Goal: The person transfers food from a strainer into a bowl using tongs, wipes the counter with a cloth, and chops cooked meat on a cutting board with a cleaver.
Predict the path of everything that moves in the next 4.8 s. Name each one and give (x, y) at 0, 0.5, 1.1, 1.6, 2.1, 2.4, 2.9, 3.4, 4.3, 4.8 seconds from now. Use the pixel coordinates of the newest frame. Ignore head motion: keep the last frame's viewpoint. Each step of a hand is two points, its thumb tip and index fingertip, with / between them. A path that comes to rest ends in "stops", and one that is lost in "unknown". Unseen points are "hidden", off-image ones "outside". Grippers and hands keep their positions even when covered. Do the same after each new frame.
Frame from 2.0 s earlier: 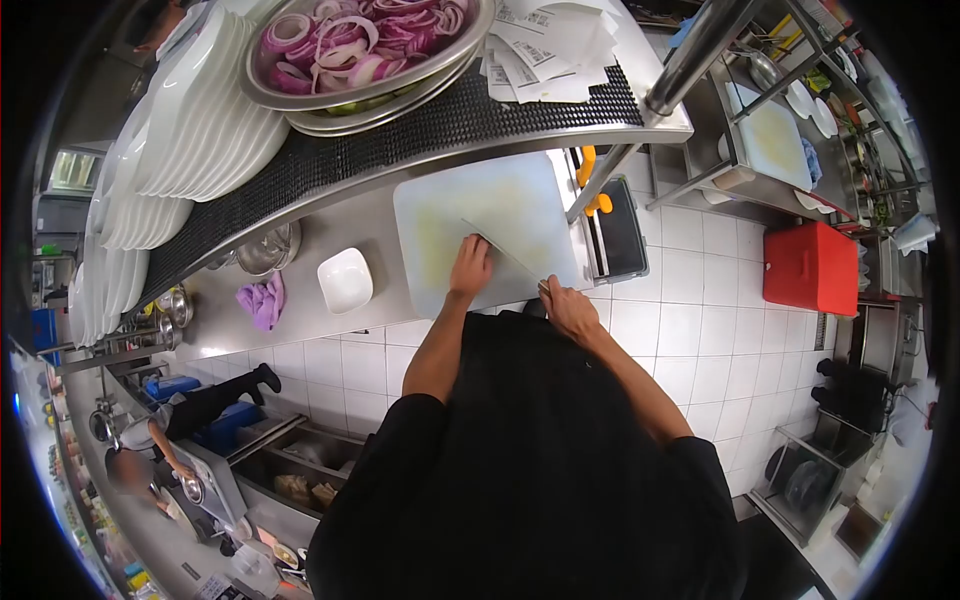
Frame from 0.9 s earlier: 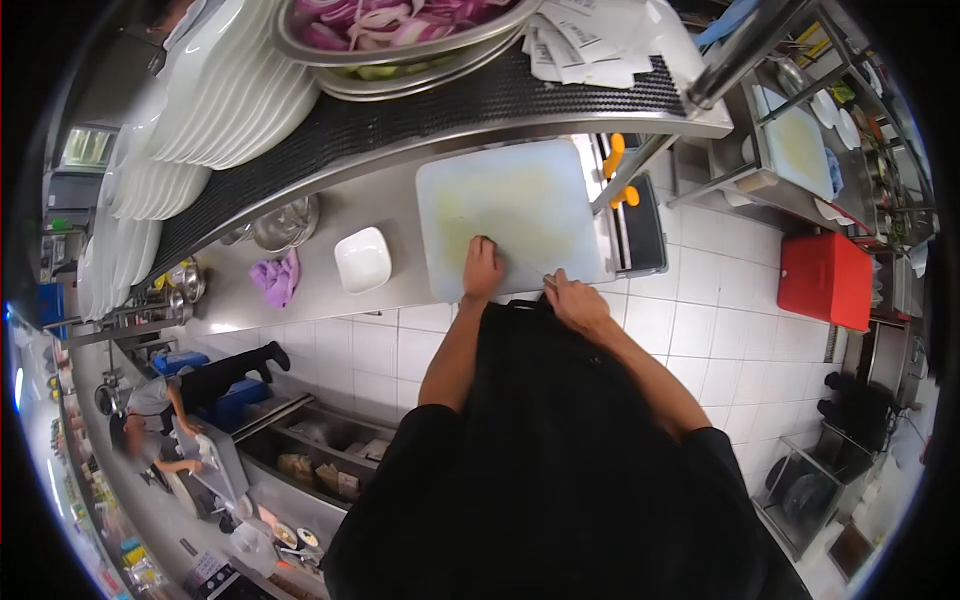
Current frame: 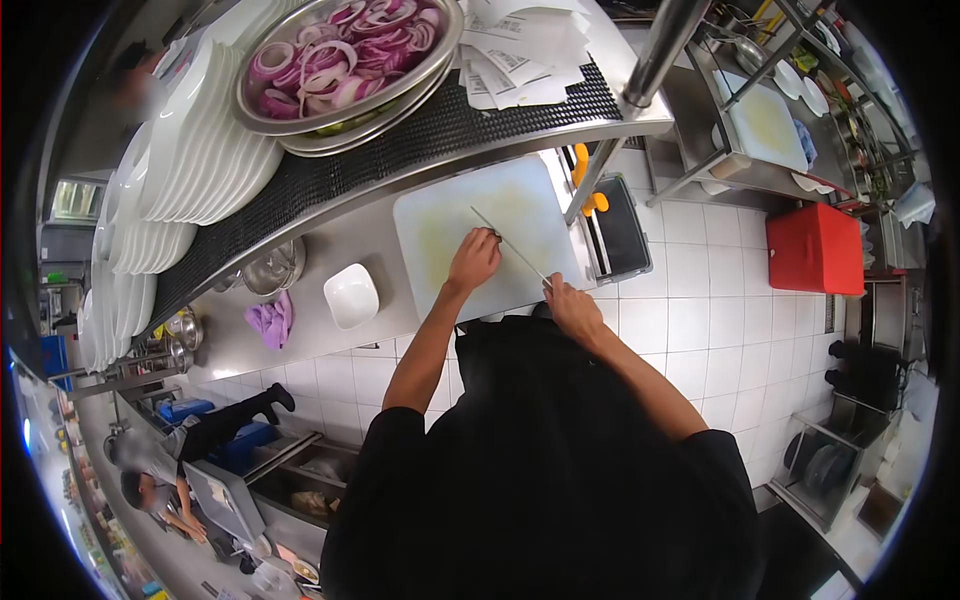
steel cleaver with wooden handle: (516, 250) (513, 260) (505, 245) (499, 259) (497, 267) (495, 275) (508, 262) (518, 250) (512, 250) (510, 258)
left hand: (496, 248)/(495, 244) (496, 260)/(496, 245) (489, 256)/(490, 250) (482, 260)/(481, 254) (480, 269)/(478, 258) (479, 276)/(477, 262) (483, 278)/(481, 260) (506, 260)/(508, 245) (485, 281)/(486, 273) (460, 287)/(460, 281)
right hand: (547, 292)/(558, 284) (546, 298)/(556, 291) (534, 290)/(547, 284) (530, 294)/(542, 289) (532, 301)/(543, 293) (531, 307)/(542, 298) (544, 298)/(554, 290) stops

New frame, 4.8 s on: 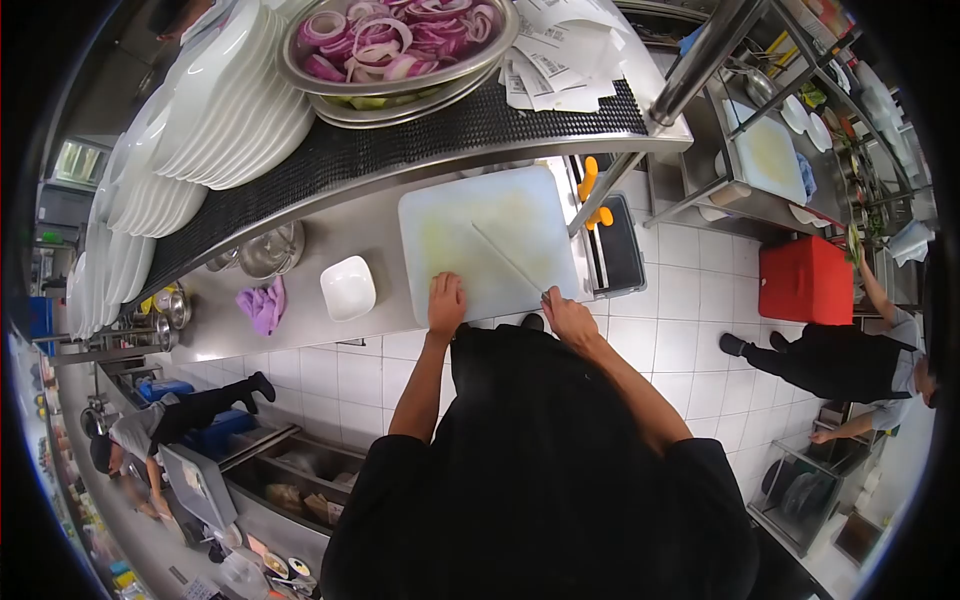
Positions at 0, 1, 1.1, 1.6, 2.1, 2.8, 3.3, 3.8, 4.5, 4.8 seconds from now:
steel cleaver with wooden handle: (513, 262) (553, 269) (537, 267) (521, 274) (522, 261) (500, 252) (491, 249) (483, 245) (535, 267) (663, 359)
left hand: (459, 288)/(460, 281) (446, 285)/(430, 261) (446, 284)/(431, 261) (424, 250)/(416, 232) (461, 293)/(464, 283) (492, 265)/(493, 255) (483, 265)/(484, 250) (481, 263)/(482, 254) (482, 278)/(484, 274) (557, 305)/(556, 310)
right hand: (544, 304)/(555, 298) (570, 311)/(571, 320) (561, 308)/(566, 316) (552, 312)/(559, 317) (553, 298)/(563, 291) (532, 293)/(542, 285) (516, 287)/(528, 285) (512, 286)/(523, 279) (568, 308)/(579, 303) (658, 408)/(664, 409)

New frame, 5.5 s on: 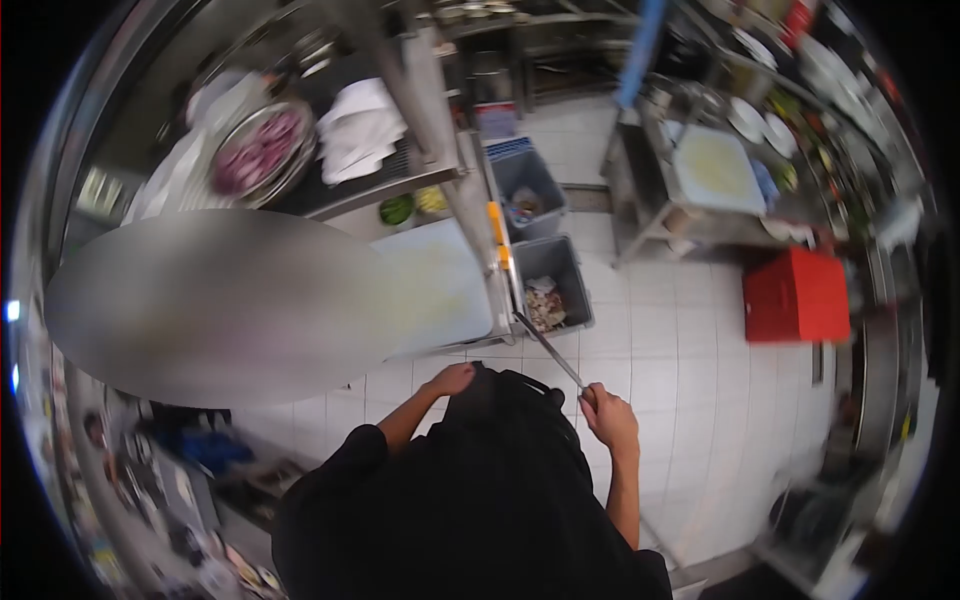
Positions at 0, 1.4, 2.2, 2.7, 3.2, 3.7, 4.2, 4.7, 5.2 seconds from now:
steel cleaver with wooden handle: (554, 354) (423, 268) (427, 270) (426, 267) (417, 277) (417, 277) (437, 272) (429, 291) (437, 323)
purple cloth: (249, 335) (249, 335) (249, 335) (262, 338) (272, 345) (275, 338) (286, 333) (290, 345) (290, 345)
small white square bowl: (310, 324) (310, 324) (310, 324) (310, 324) (313, 324) (312, 305) stops
left hand: (471, 375)/(469, 377) (287, 352)/(284, 352) (291, 346)/(286, 344) (268, 336)/(263, 333) (279, 341)/(277, 340) (288, 345)/(274, 336) (291, 343)/(280, 339) (347, 349)/(333, 328) (379, 356)/(360, 321)
right hand: (580, 403)/(591, 395) (436, 305)/(445, 292) (439, 306)/(448, 294) (438, 302)/(448, 290) (326, 333)/(332, 339) (333, 304)/(337, 315) (451, 310)/(465, 296) (451, 338)/(463, 326) (447, 357)/(446, 362)

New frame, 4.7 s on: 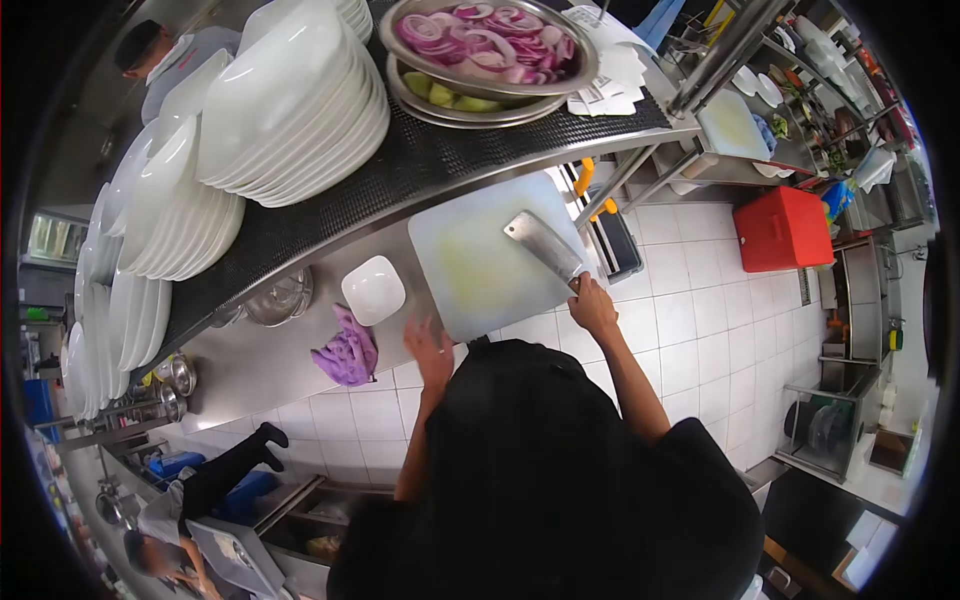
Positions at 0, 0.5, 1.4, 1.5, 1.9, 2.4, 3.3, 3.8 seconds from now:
steel cleaver with wooden handle: (547, 250) (581, 283) (555, 279) (557, 280) (581, 291) (586, 304) (536, 312) (542, 305)
left hand: (446, 337)/(424, 316) (484, 336)/(454, 301) (482, 336)/(456, 305) (481, 330)/(463, 302) (495, 304)/(496, 286) (502, 290)/(501, 287) (473, 329)/(469, 312) (474, 330)/(470, 312)
right hand: (572, 298)/(583, 283) (588, 317)/(581, 324) (576, 319)/(582, 312) (575, 318)/(582, 315) (591, 330)/(594, 337) (592, 344)/(598, 352) (560, 345)/(567, 339) (564, 342)/(570, 335)

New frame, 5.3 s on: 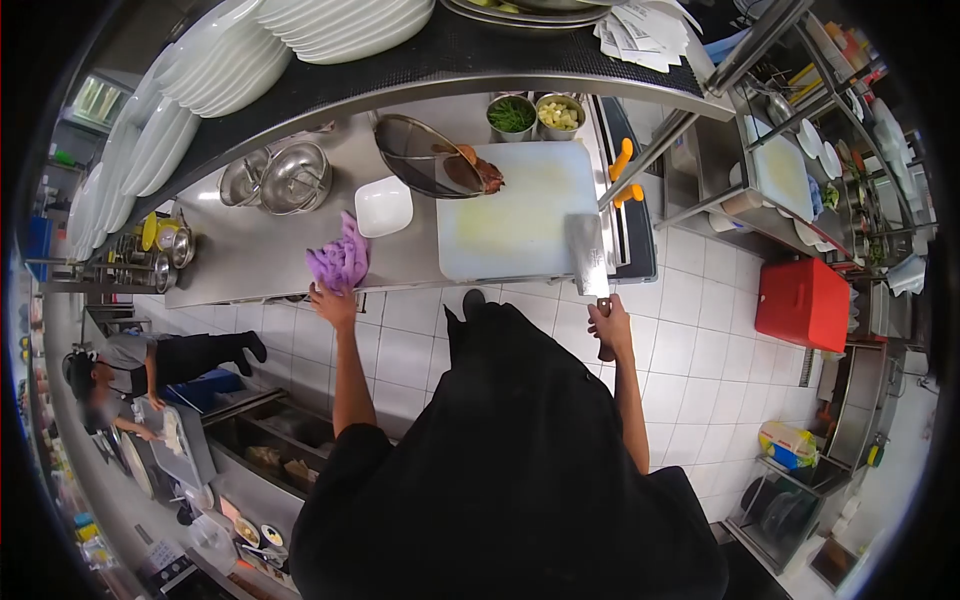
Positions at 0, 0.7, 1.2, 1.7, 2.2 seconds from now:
steel cleaver with wooden handle: (588, 261) (501, 152) (469, 172) (584, 228) (518, 189)
cooked chicken leg: (473, 171) (473, 171) (484, 196) stops
left hand: (340, 285)/(325, 276) (356, 269)/(333, 261) (356, 250)/(336, 234) (420, 233)/(420, 227) (444, 206)/(442, 200)
right hand: (591, 306)/(601, 303) (542, 183)/(535, 168) (526, 171)/(512, 165) (588, 273)/(600, 277) (537, 239)/(547, 243)

